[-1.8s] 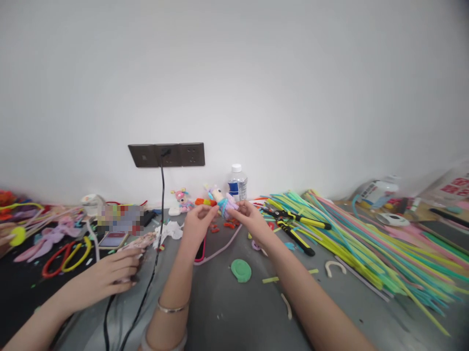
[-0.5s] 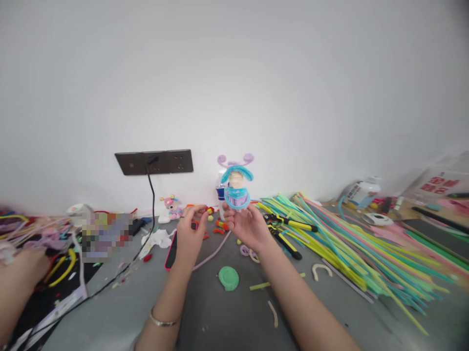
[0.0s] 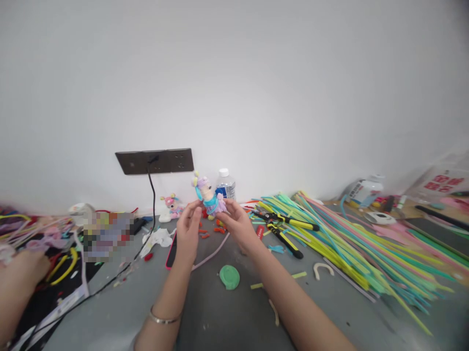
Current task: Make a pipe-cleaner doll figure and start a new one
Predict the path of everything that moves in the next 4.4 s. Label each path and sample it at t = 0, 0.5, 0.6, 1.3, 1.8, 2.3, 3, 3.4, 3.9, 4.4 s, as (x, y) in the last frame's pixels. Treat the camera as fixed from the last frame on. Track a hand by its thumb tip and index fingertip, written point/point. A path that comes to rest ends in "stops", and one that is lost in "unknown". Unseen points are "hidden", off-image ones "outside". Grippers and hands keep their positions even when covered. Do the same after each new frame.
lilac and blue pipe-cleaner doll: (210, 197) (209, 201) (209, 201) (210, 198) (215, 198) (216, 203) (207, 202) (206, 203) (202, 205) (208, 207)
right hand: (217, 214)/(221, 202) (215, 218)/(221, 208) (214, 219)/(222, 208) (214, 217)/(223, 206) (224, 214)/(220, 214) (224, 217)/(219, 215) (216, 220)/(221, 205) (216, 221)/(219, 209) stops

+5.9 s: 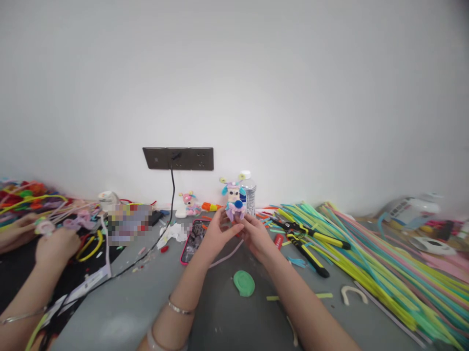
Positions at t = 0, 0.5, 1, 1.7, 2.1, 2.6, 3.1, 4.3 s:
left hand: (241, 224)/(234, 208) (239, 217)/(236, 213) (235, 217)/(233, 214) (228, 213)/(227, 214) (228, 211)/(226, 215) (228, 211)/(227, 213) (238, 219)/(236, 217) (240, 219)/(237, 218)
right hand: (236, 216)/(233, 216) (235, 216)/(234, 214) (232, 218)/(232, 214) (228, 222)/(227, 217) (240, 214)/(238, 213) (247, 208)/(245, 209) (252, 208)/(245, 202) (251, 210)/(242, 202)

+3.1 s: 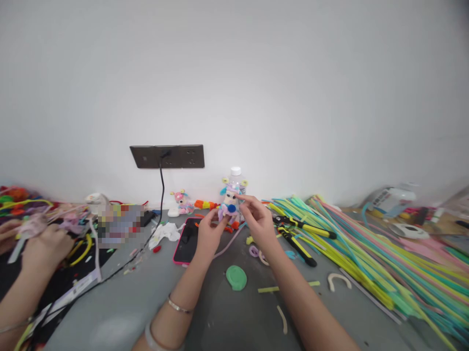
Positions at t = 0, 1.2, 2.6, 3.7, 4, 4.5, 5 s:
lilac and blue pipe-cleaner doll: (232, 200) (233, 200) (224, 199) (223, 200) (223, 200) (220, 204) (218, 207)
pink hot glue gun: hidden (113, 261) (113, 261) (241, 248) (292, 303) (286, 278) (269, 235)
right hand: (242, 205)/(235, 199) (241, 206)/(232, 198) (124, 293)/(118, 304) (213, 268)/(218, 257) (281, 313)/(264, 307) (279, 287)/(261, 282) (267, 244)/(249, 248)

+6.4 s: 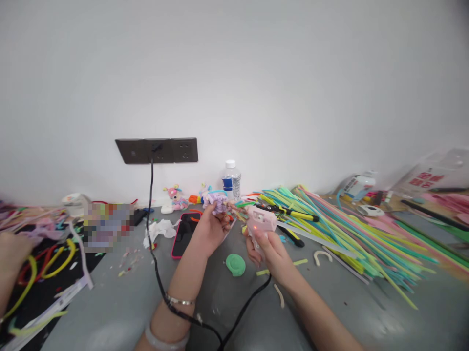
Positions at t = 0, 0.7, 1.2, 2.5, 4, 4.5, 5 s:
right hand: (257, 231)/(243, 241) (260, 229)/(255, 247) (259, 229)/(256, 247) (254, 236)/(253, 258) (255, 233)/(259, 262) (251, 239)/(256, 264) (253, 237)/(256, 262)

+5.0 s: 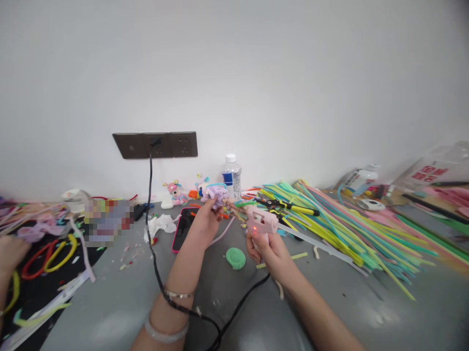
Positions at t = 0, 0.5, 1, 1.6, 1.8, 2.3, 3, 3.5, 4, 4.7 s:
right hand: (252, 231)/(256, 255) (256, 230)/(258, 254) (256, 230)/(249, 244) (259, 226)/(259, 249) (259, 225)/(259, 247) (259, 225)/(253, 238) (258, 232)/(258, 258) (255, 225)/(257, 256) (253, 228)/(248, 246) (254, 229)/(250, 242)

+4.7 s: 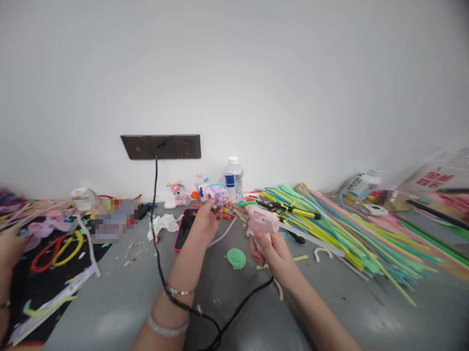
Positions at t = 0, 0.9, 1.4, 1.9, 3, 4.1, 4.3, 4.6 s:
lilac and blue pipe-cleaner doll: (213, 193) hidden hidden hidden (233, 237) (238, 241) stops
pink hot glue gun: (262, 221) (232, 173) (91, 271) (114, 276) stops
right hand: (255, 228)/(251, 242) (233, 183)/(235, 210) (90, 289)/(104, 263) (163, 313)/(151, 296) (274, 234)/(268, 235) (270, 235)/(266, 233) (254, 246)/(251, 236) (237, 248)/(238, 234)

